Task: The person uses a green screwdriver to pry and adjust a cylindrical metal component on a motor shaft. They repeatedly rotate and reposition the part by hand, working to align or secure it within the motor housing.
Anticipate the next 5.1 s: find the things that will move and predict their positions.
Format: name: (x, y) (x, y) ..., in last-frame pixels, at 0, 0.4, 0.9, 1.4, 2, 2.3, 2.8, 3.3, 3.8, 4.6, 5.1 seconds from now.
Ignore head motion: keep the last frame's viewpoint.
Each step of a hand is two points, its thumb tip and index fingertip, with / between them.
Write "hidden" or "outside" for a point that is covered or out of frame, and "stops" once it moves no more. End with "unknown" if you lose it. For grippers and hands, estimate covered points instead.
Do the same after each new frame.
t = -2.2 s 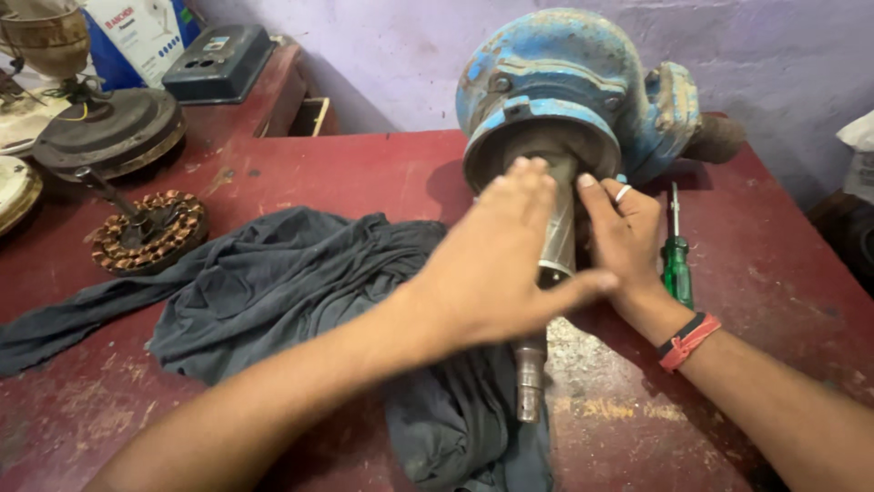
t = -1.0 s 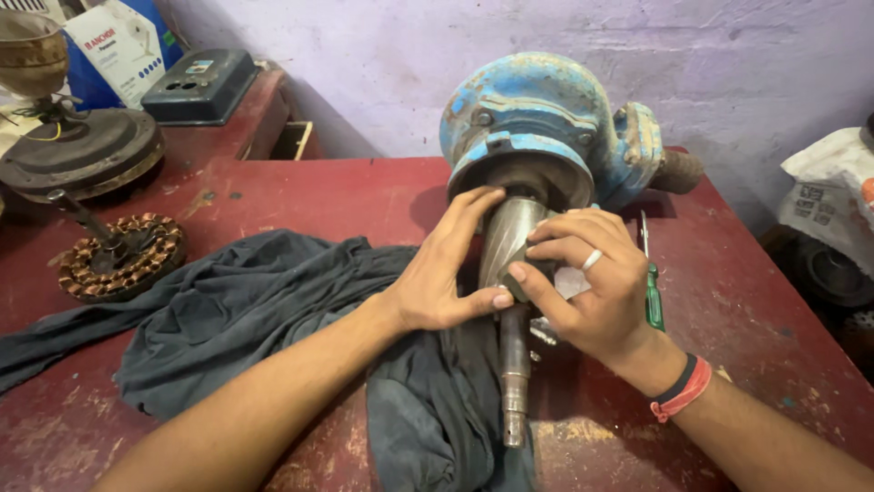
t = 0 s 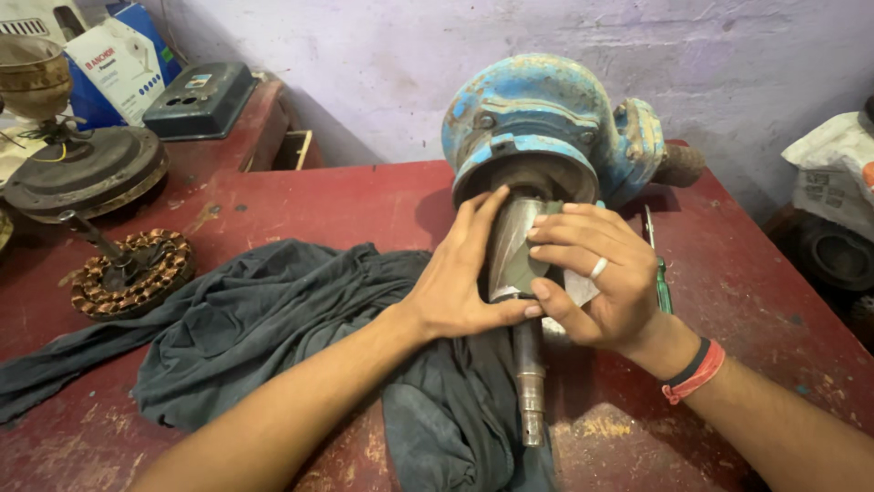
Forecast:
small piece of sandpaper: (541, 257) (534, 267) (545, 248) (540, 249) (540, 252) (537, 269) (534, 292) (535, 251) (538, 242) (531, 282) (536, 239)
left hand: (536, 316)/(509, 187) (528, 314)/(511, 192) (540, 313)/(513, 193) (525, 320)/(501, 189) (530, 314)/(514, 196) (531, 309)/(502, 195) (521, 321)/(495, 192) (526, 321)/(507, 200) (523, 330)/(502, 191) (523, 325)/(502, 197) (513, 312)/(497, 202)
right hand: (536, 278)/(541, 252) (532, 295)/(532, 257) (545, 270)/(532, 243) (548, 262)/(530, 246) (554, 256)/(541, 260) (550, 261)/(535, 261) (538, 262)/(526, 261) (549, 242)/(544, 242) (553, 232)/(546, 234) (540, 269)/(534, 260) (553, 233)/(547, 234)

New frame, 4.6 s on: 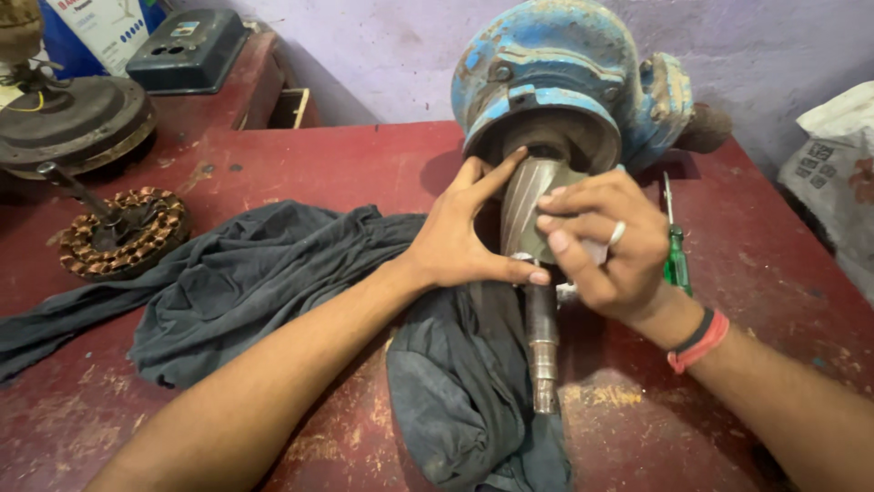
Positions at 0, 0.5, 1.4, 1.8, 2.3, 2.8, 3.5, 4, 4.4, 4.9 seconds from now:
metal rotor with shaft: (527, 241) (536, 237) stops
small piece of sandpaper: (549, 241) (556, 194) (553, 195) (563, 212) (555, 192) (563, 206) (567, 201) (567, 212) (572, 203) (567, 200)
left hand: (536, 287)/(518, 148) (527, 273)/(513, 154) (536, 275)/(524, 157) (515, 292)/(531, 147) (524, 286)/(530, 148) (518, 285)/(527, 150) (528, 279)/(531, 153) (519, 279)/(510, 158) (529, 273)/(523, 152) (532, 276)/(522, 154)
right hand: (560, 226)/(552, 216) (575, 186)/(568, 189) (568, 189)/(562, 190) (570, 192)/(565, 185) (571, 187)/(567, 187) (567, 197)/(561, 195) (572, 189)/(567, 193) (564, 199)/(571, 204) (568, 187)/(580, 197) (558, 186)/(572, 200)

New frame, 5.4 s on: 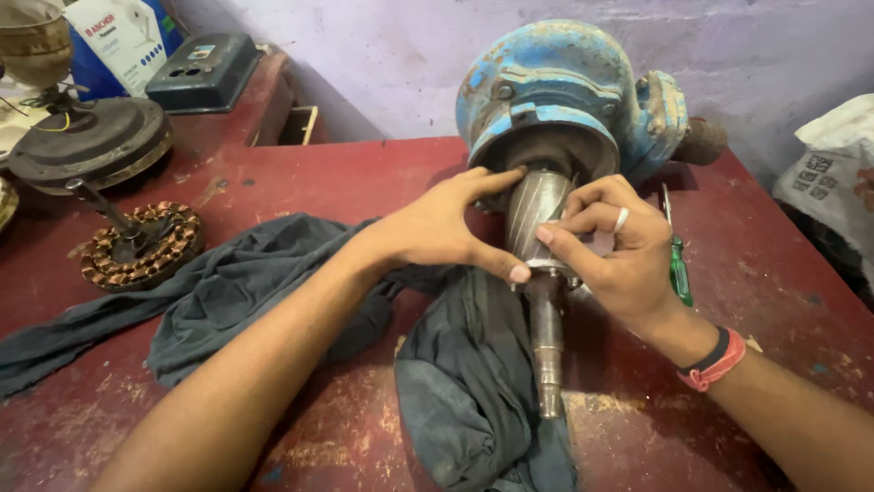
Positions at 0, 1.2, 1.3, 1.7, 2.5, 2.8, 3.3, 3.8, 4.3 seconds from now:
small piece of sandpaper: (574, 241) (568, 241) (572, 208) (572, 198) (570, 223) (567, 217) (570, 217) (575, 211) (568, 204)
right hand: (545, 218)/(559, 221) (541, 217)/(552, 222) (552, 201)/(563, 214) (560, 192)/(565, 208) (548, 208)/(563, 222) (544, 216)/(561, 229) (555, 207)/(565, 218) (554, 202)/(558, 208) (550, 221)/(555, 224)

